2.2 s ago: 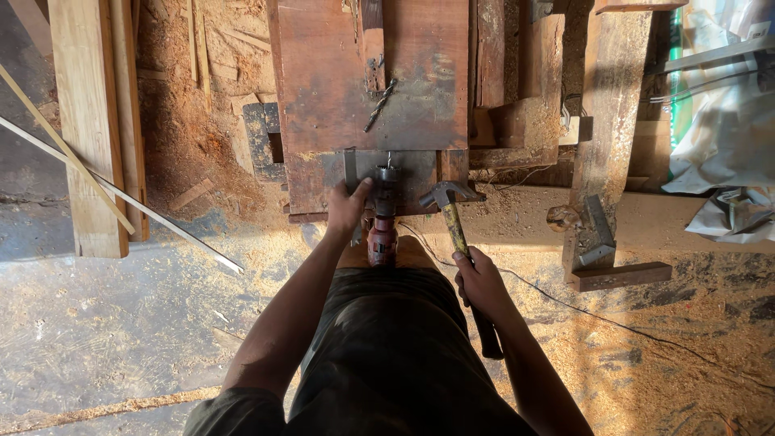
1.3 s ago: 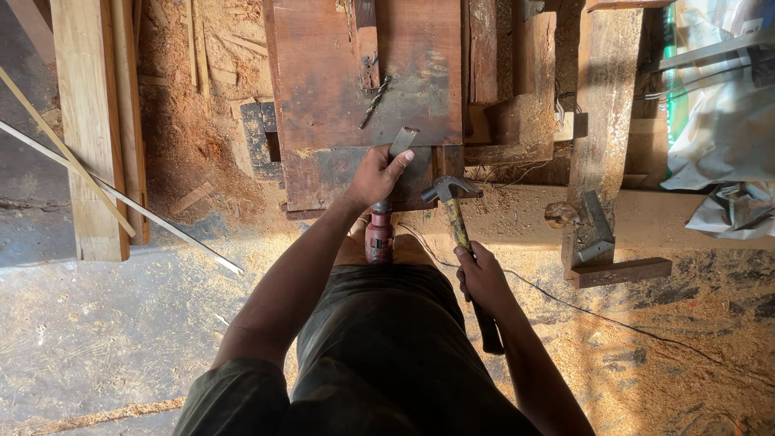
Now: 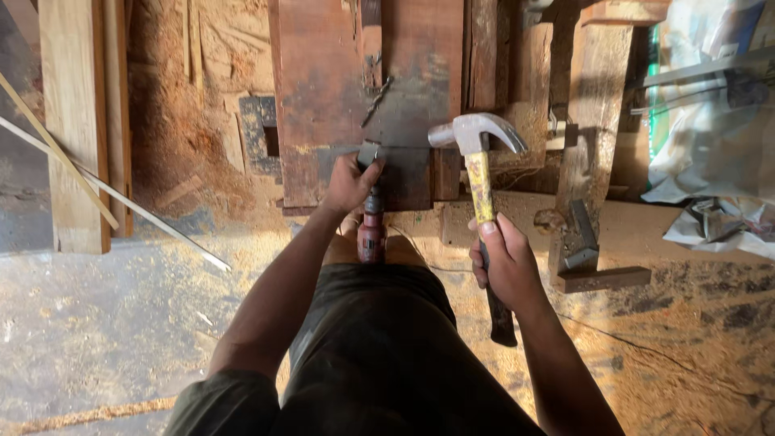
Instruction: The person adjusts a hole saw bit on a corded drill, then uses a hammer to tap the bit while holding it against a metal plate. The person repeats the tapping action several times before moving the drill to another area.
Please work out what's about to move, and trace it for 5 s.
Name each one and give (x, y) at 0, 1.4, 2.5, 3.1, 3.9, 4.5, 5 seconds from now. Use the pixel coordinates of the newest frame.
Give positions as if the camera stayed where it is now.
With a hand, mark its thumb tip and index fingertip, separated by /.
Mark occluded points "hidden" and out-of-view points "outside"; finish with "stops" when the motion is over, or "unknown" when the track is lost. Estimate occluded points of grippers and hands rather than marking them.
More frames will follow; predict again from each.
claw hammer with yellow and black handle: (486, 214) (500, 225) (468, 216) (674, 270) (451, 216) (458, 211) (436, 205)
flat grey metal bar: (362, 167) (386, 162) (369, 159) (367, 167) (342, 154) (360, 157) (336, 156)
left hand: (381, 165)/(372, 179) (406, 160)/(396, 171) (391, 156)/(382, 167) (387, 164)/(379, 176) (363, 150)/(359, 162) (376, 152)/(370, 161) (352, 150)/(350, 145)
right hand: (489, 228)/(471, 236) (503, 238)/(485, 242) (469, 224)/(454, 229) (733, 259)/(634, 273) (449, 227)/(447, 241) (461, 217)/(449, 228) (436, 207)/(429, 219)

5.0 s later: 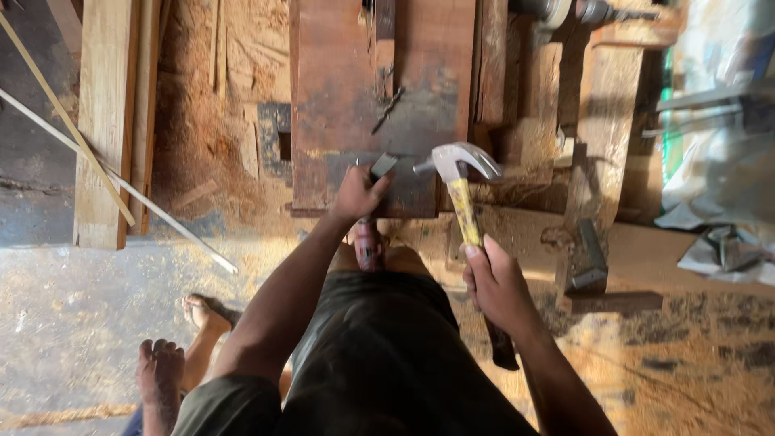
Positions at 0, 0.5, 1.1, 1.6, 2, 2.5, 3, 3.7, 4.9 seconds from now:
claw hammer with yellow and black handle: (472, 240) (479, 243) (472, 240) (667, 247) (451, 227) (448, 229) (445, 229) (434, 207) (490, 250)
flat grey metal bar: (375, 177) (364, 166) (373, 169) (375, 173) (330, 172) (342, 168) (352, 168) (340, 172) (377, 168)
left hand: (391, 173)/(389, 168) (382, 161)/(380, 171) (390, 165)/(385, 170) (392, 172)/(385, 179) (347, 164)/(345, 179) (358, 161)/(354, 173) (367, 161)/(361, 174) (347, 177)/(352, 171) (394, 156)/(390, 175)
right hand: (473, 242)/(463, 252) (478, 250)/(467, 259) (470, 245)/(459, 255) (679, 253)/(611, 251) (452, 235)/(454, 251) (446, 237)/(445, 250) (445, 236)/(440, 247) (433, 222)/(425, 228) (487, 252)/(475, 259)

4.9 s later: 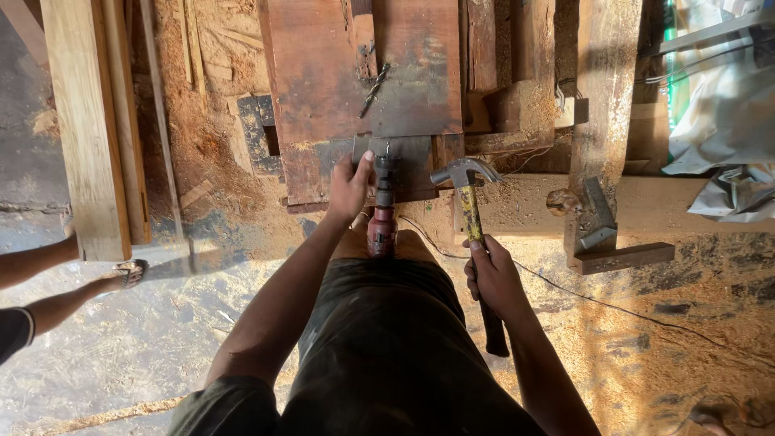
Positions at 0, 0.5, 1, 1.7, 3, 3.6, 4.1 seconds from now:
claw hammer with yellow and black handle: (476, 240) (474, 244) (475, 243) (663, 235) (419, 117) stops
flat grey metal bar: (357, 167) (401, 147) (407, 145) (412, 160) (324, 124) stops
red corded drill with hole saw bit: (383, 224) (383, 224) (383, 224) (383, 224) (383, 224) (402, 240) (553, 414)
left hand: (371, 154)/(370, 174) (421, 144)/(410, 164) (426, 143)/(415, 163) (436, 172)/(415, 179) (336, 171)/(324, 176) (415, 264)/(402, 234) (567, 411)/(564, 381)
right hand: (473, 242)/(462, 250) (474, 247)/(463, 253) (476, 248)/(465, 255) (694, 278)/(639, 246) (395, 187)/(398, 176) (390, 277)/(402, 234) (494, 375)/(533, 361)

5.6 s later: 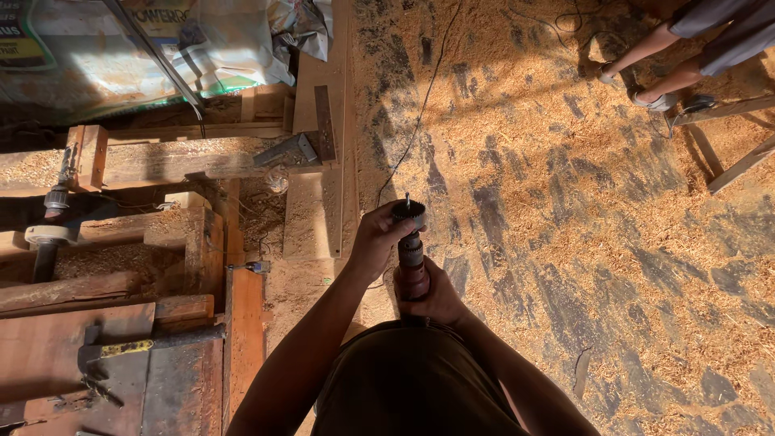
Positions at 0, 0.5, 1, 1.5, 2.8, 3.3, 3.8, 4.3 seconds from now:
red corded drill with hole saw bit: (413, 272) (441, 277) (506, 259) (495, 206) (518, 22) outside outside outside
left hand: (414, 224)/(420, 211) (393, 289)/(393, 280) (412, 303)/(404, 268) (466, 289)/(469, 227) (507, 73)/(512, 60) (441, 59)/(433, 60) (441, 27)/(436, 35) outside/(489, 10)
right hand: (401, 306)/(404, 270) (425, 288)/(428, 258) (501, 255)/(496, 230) (480, 213)/(491, 197) (480, 89)/(491, 77) outside outside outside

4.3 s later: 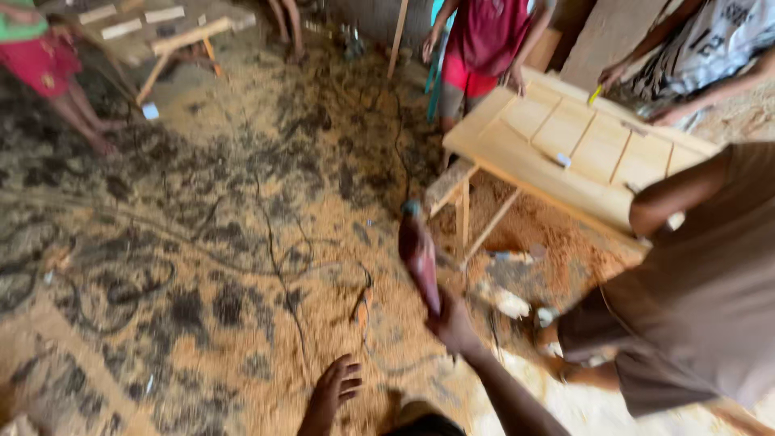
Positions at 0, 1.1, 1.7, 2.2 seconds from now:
red corded drill with hole saw bit: (418, 254) (356, 263) (369, 244) (419, 248)
left hand: (339, 352)/(349, 355) (350, 185)/(363, 200) (372, 169)/(383, 185) (402, 214)/(405, 225)
right hand: (427, 309)/(424, 283) (377, 311)/(379, 281) (390, 290)/(393, 269) (425, 280)/(427, 271)

